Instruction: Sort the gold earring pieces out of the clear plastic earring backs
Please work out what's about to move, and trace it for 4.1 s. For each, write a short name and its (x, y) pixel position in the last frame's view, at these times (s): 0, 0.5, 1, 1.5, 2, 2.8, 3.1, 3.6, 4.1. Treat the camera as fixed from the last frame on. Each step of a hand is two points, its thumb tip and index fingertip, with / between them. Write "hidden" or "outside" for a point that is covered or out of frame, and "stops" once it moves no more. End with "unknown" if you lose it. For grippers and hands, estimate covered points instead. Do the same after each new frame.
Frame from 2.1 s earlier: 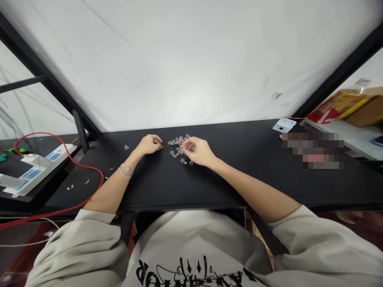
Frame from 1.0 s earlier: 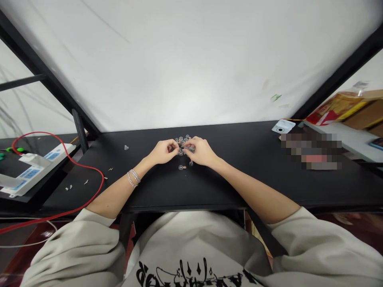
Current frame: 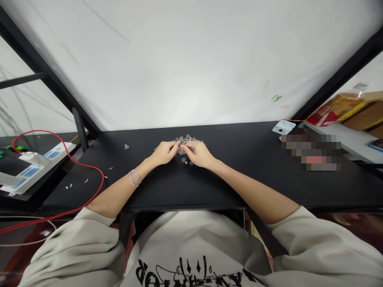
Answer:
gold earring piece: (179, 143) (161, 135) (161, 139) (162, 144) hidden hidden hidden hidden hidden
left hand: (180, 143)/(174, 155) (162, 136)/(160, 136) (159, 138)/(162, 138) (161, 143)/(164, 143) (160, 144)/(164, 145) (161, 144)/(164, 144) (160, 143)/(163, 144) (156, 145)/(161, 145) (161, 144)/(160, 145)

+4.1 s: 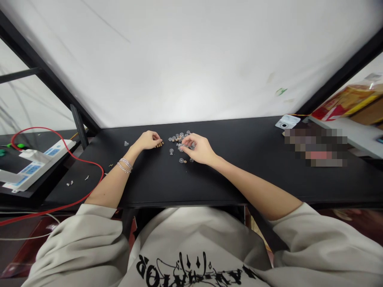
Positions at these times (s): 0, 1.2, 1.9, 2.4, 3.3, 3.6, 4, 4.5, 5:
gold earring piece: hidden hidden hidden hidden (182, 151) (180, 143) (180, 142) (180, 139) (173, 134)
left hand: (161, 141)/(160, 142) (161, 139)/(161, 139) (162, 146)/(164, 142) (161, 145)/(164, 142) (182, 153)/(183, 153) (183, 145)/(180, 145) (181, 142)/(177, 145) (180, 139)/(177, 149) (174, 135)/(169, 144)
right hand: (182, 147)/(183, 145) (182, 147)/(183, 145) (182, 147)/(183, 145) (186, 143)/(187, 140) (190, 143)/(189, 140) (180, 145)/(182, 148) (183, 145)/(180, 146) (183, 142)/(180, 144) (183, 146)/(184, 142)

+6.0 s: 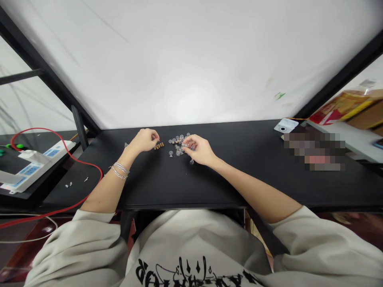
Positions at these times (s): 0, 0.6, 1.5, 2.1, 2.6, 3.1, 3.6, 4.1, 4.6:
gold earring piece: hidden hidden (183, 147) (181, 145) (181, 144) (179, 143) (170, 133) (164, 135) (161, 134)
left hand: (156, 141)/(159, 141) (161, 146)/(163, 146) (182, 148)/(181, 148) (182, 145)/(177, 153) (183, 145)/(181, 154) (179, 141)/(171, 152) (170, 135)/(171, 133) (167, 136)/(162, 136) (161, 136)/(162, 134)
right hand: (184, 148)/(184, 144) (191, 145)/(189, 143) (186, 145)/(184, 148) (181, 145)/(184, 155) (182, 144)/(184, 153) (182, 146)/(182, 146) (183, 147)/(182, 141) stops

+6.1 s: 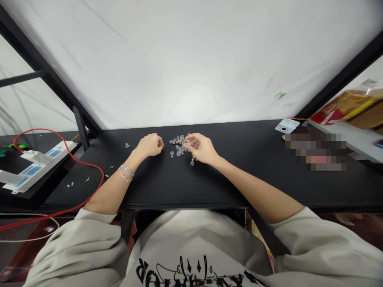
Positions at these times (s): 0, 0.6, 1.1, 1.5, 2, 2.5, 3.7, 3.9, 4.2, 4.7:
gold earring piece: hidden (179, 142) (183, 142) (177, 137) (162, 133) (165, 144) hidden hidden hidden hidden
left hand: (160, 147)/(162, 148) (174, 145)/(178, 143) (181, 142)/(183, 141) (176, 136)/(175, 143) (160, 134)/(164, 134) (164, 146)/(167, 146) (163, 147)/(166, 143) (165, 147)/(167, 145) (164, 147)/(165, 147) (166, 146)/(169, 142)
right hand: (186, 146)/(186, 141) (193, 145)/(190, 138) (184, 147)/(181, 145) (184, 145)/(182, 148) (185, 145)/(182, 146) (184, 146)/(183, 147) (185, 146)/(183, 147) (185, 146)/(183, 147) (185, 146)/(182, 146) (189, 143)/(187, 143)

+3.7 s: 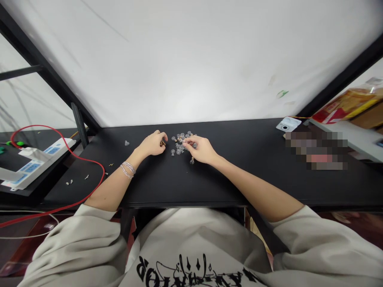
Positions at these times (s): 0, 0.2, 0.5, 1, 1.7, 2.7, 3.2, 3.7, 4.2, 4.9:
gold earring piece: hidden hidden hidden hidden (176, 140) (183, 140) (165, 129) (162, 141) hidden hidden
left hand: (162, 145)/(166, 141) (165, 145)/(167, 143) (163, 145)/(165, 145) (166, 144)/(169, 140) (175, 143)/(176, 141) (183, 139)/(177, 148) (166, 130)/(162, 136) (163, 141)/(162, 141) (161, 145)/(163, 146) (159, 138)/(163, 137)
right hand: (185, 144)/(183, 145) (185, 144)/(183, 145) (185, 144)/(182, 144) (189, 141)/(187, 141) (189, 145)/(188, 141) (183, 145)/(181, 148) (182, 148)/(184, 145) (183, 147)/(184, 144) (183, 148)/(185, 145) (190, 140)/(189, 137)

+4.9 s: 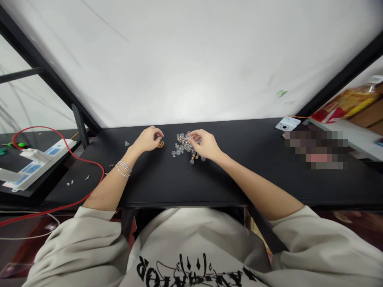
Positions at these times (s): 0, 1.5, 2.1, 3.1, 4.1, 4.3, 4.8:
gold earring piece: hidden (182, 139) (164, 134) hidden hidden hidden hidden
left hand: (159, 139)/(163, 137) (179, 137)/(179, 140) (164, 134)/(162, 132) (164, 145)/(164, 147) (179, 144)/(180, 142) (183, 145)/(182, 142) (185, 145)/(182, 143)
right hand: (190, 140)/(189, 137) (185, 142)/(185, 140) (188, 143)/(188, 141) (187, 143)/(188, 141) (189, 144)/(188, 140) (184, 146)/(183, 142) (184, 145)/(181, 143)

